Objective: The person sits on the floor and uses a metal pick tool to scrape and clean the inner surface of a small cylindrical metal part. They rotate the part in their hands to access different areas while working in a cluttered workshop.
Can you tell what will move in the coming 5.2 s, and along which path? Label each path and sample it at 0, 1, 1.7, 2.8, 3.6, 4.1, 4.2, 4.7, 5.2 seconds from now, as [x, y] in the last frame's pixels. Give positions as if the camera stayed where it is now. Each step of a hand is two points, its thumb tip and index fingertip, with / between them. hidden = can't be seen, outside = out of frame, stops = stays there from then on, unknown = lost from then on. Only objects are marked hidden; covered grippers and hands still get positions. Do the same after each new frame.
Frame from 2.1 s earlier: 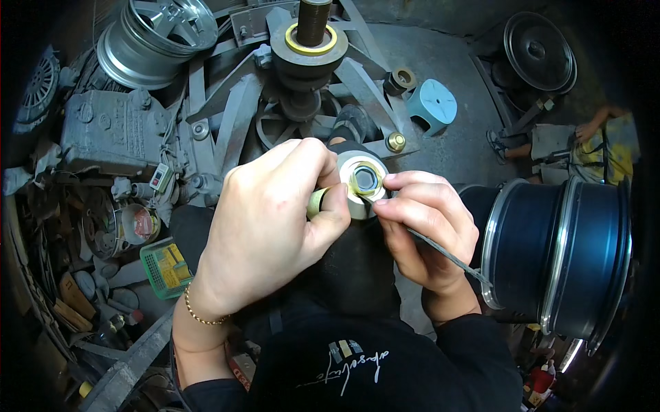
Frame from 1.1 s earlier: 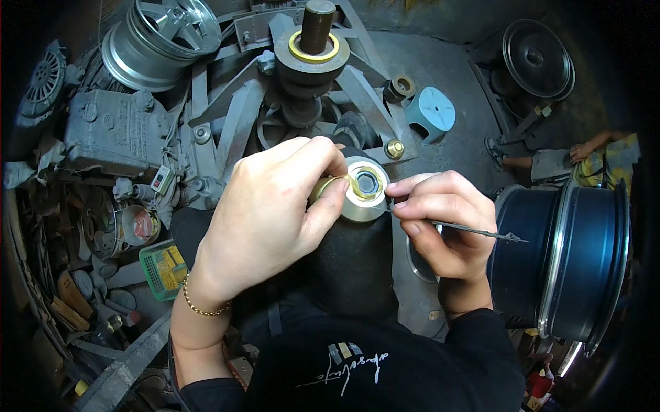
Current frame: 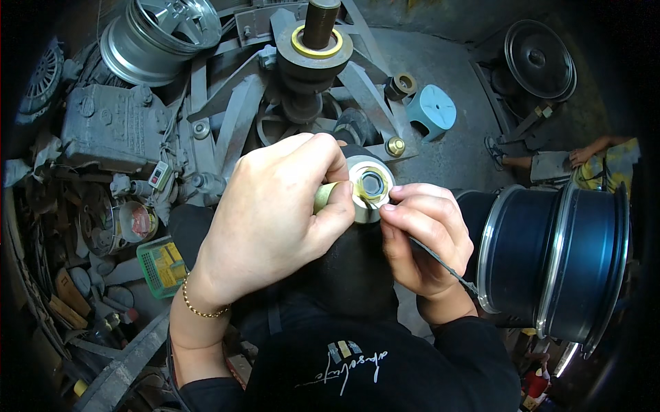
thin flat metal pick tool: [424, 247] [421, 250] [423, 252] [387, 217] [454, 246] [429, 249] [429, 250] [423, 249] [422, 250]
yellow tape strip: [328, 192] [328, 194] [331, 182] [323, 213] [320, 205] [323, 201] [324, 201] [326, 198] [358, 187]
left hand: [335, 183]/[325, 179] [332, 187]/[319, 180] [342, 177]/[332, 170] [343, 210]/[335, 195] [335, 193]/[331, 186] [342, 192]/[330, 186] [338, 191]/[328, 186] [335, 189]/[327, 181] [341, 181]/[336, 172]
right hand: [379, 222]/[383, 207] [375, 224]/[379, 206] [381, 222]/[382, 208] [362, 219]/[371, 183] [399, 240]/[405, 202] [380, 228]/[385, 210] [378, 227]/[384, 209] [376, 223]/[380, 206] [374, 222]/[378, 205]

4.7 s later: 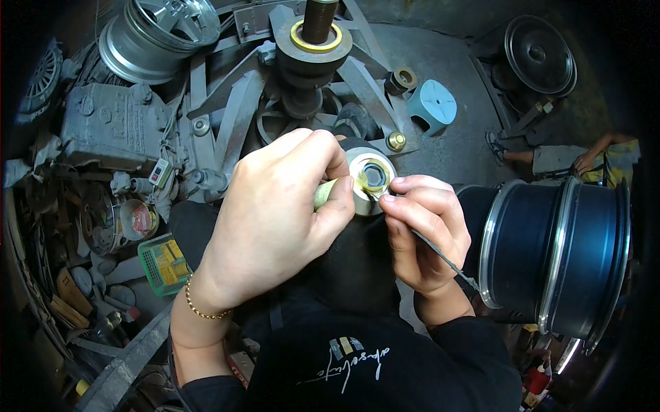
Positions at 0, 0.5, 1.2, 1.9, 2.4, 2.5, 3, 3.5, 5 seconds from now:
thin flat metal pick tool: [425, 241] [424, 242] [438, 246] [451, 240] [447, 245] [448, 245] [445, 241] [438, 238] [459, 231]
yellow tape strip: [327, 191] [359, 179] [363, 179] [333, 167] [345, 191] [340, 205] [327, 208] [320, 223] [322, 198]
left hand: [336, 182]/[327, 173] [342, 174]/[336, 165] [346, 170]/[338, 165] [353, 198]/[371, 122] [359, 214]/[356, 135] [360, 214]/[345, 138] [339, 204]/[333, 192] [343, 207]/[332, 202] [341, 194]/[333, 188]
right hand: [377, 216]/[382, 198] [376, 215]/[379, 197] [388, 217]/[387, 201] [398, 219]/[399, 201] [397, 236]/[400, 216] [394, 236]/[397, 217] [386, 228]/[390, 207] [381, 227]/[383, 206] [393, 225]/[391, 204]

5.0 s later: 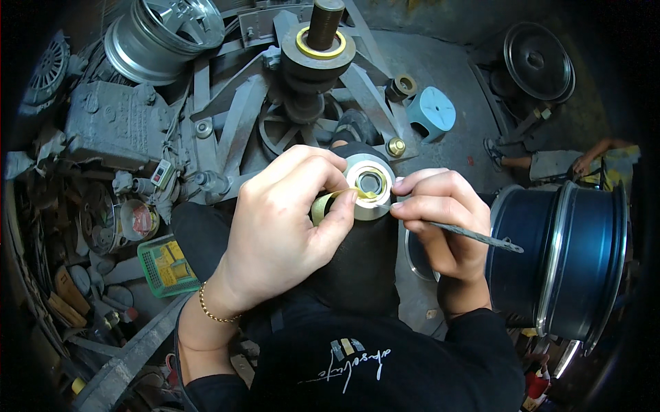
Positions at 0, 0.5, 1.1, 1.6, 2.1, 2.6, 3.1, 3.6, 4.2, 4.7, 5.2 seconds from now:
thin flat metal pick tool: [458, 231] [425, 247] [433, 246] [426, 248] [425, 254] [445, 236] [426, 225] [394, 237] [438, 213] [475, 190] [456, 241]
yellow tape strip: [327, 199] [332, 196] [333, 198] [337, 192] [338, 191] [332, 187] [332, 195] [330, 195] [335, 189] [324, 183] [339, 178]
left hand: [345, 195]/[337, 189] [344, 191]/[336, 186] [340, 193]/[331, 188] [340, 191]/[333, 186] [341, 190]/[334, 184] [338, 188]/[336, 178] [342, 194]/[341, 185] [341, 194]/[338, 184] [342, 191]/[346, 177] [331, 188]/[335, 179] [350, 200]/[345, 183]
right hand: [395, 225]/[393, 204] [374, 226]/[379, 207] [380, 225]/[381, 208] [376, 225]/[377, 207] [378, 224]/[379, 209] [398, 221]/[396, 205] [407, 213]/[396, 182] [386, 214]/[390, 188] [362, 237]/[404, 156] [457, 197]/[421, 157] [405, 242]/[407, 213]

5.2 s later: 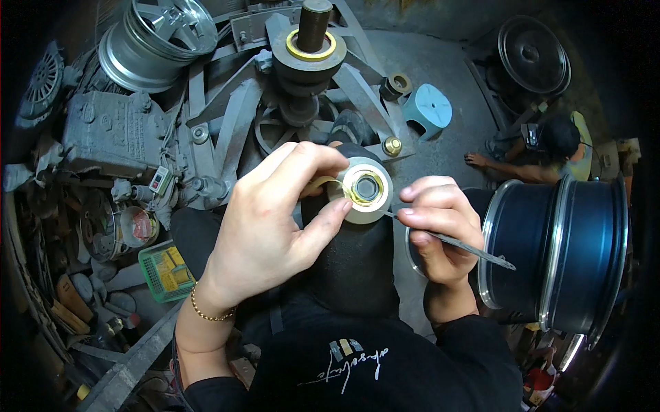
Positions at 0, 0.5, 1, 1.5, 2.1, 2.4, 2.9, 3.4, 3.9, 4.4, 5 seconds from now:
thin flat metal pick tool: [450, 240] [437, 243] [432, 246] [423, 247] [433, 250] [418, 256] [414, 258] [415, 257] [439, 239] [438, 247] [433, 247]
yellow tape strip: [329, 180] [356, 203] [356, 202] [355, 197] [356, 195] [359, 195] [359, 196] [359, 195] [334, 178] [343, 207] [335, 209]
left hand: [341, 201]/[335, 184] [332, 201]/[328, 192] [330, 201]/[325, 192] [331, 197]/[323, 190] [334, 191]/[329, 182] [335, 190]/[330, 182] [337, 189]/[334, 182] [338, 187]/[332, 180] [350, 219]/[358, 132] [367, 228]/[353, 153] [341, 211]/[332, 202]
right hand: [398, 242]/[399, 213] [382, 232]/[382, 210] [380, 230]/[379, 208] [376, 226]/[377, 209] [380, 229]/[380, 210] [373, 227]/[373, 209] [371, 225]/[372, 208] [374, 225]/[374, 210] [393, 221]/[391, 205] [390, 237]/[392, 219] [378, 231]/[379, 215]

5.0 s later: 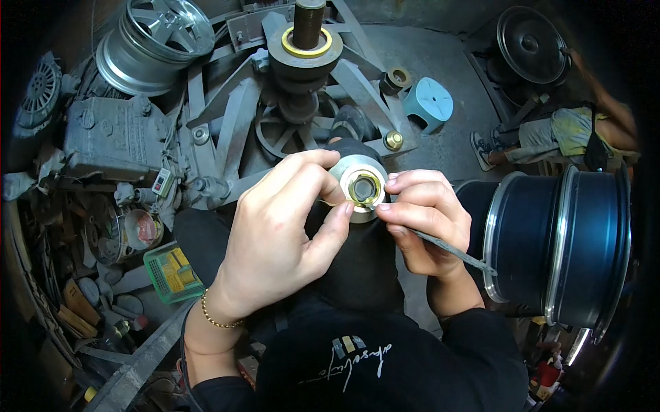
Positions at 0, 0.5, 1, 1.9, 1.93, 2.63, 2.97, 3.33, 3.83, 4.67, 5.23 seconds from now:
thin flat metal pick tool: [434, 241] [429, 241] [427, 240] [423, 250] [422, 251] [421, 247] [419, 249] [422, 249] [427, 244] [437, 239] [427, 231]
yellow tape strip: [333, 205] [332, 206] [354, 202] [328, 192] [327, 192] [321, 200] [343, 198] [345, 193] [341, 184] [326, 192] [344, 194]
left hand: [340, 207]/[330, 197] [339, 209]/[328, 202] [340, 203]/[326, 196] [329, 199]/[324, 185] [329, 200]/[323, 186] [333, 202]/[322, 189] [329, 198]/[320, 190] [332, 191]/[323, 183] [334, 187]/[326, 176] [359, 219]/[335, 162] [332, 200]/[326, 193]

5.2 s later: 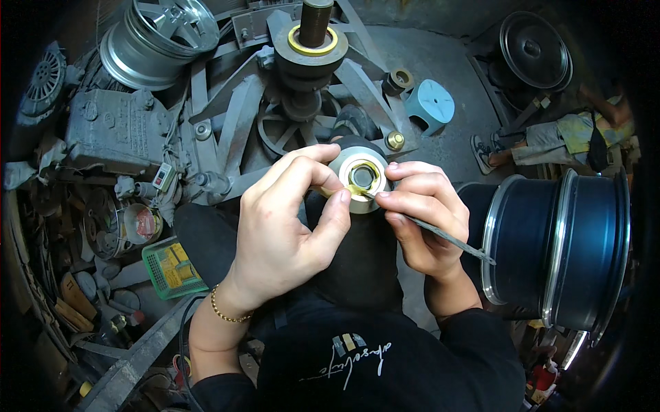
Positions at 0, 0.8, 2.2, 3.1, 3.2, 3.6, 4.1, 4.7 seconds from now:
thin flat metal pick tool: [430, 228] [431, 227] [434, 237] [427, 244] [428, 240] [440, 225] [449, 226] [446, 226]
yellow tape strip: [349, 190] [349, 186] [349, 195] [337, 185] [336, 184] [331, 179] [339, 185] [353, 192]
left hand: [337, 195]/[331, 188] [339, 188]/[330, 180] [341, 199]/[333, 192] [343, 187]/[333, 181] [343, 186]/[333, 180] [347, 190]/[336, 163] [363, 217]/[349, 141] [346, 193]/[338, 183]
right hand: [378, 216]/[377, 197] [379, 211]/[378, 195] [376, 216]/[377, 198] [377, 216]/[375, 199] [378, 216]/[376, 198] [388, 213]/[384, 196] [394, 221]/[396, 203] [384, 212]/[383, 197]

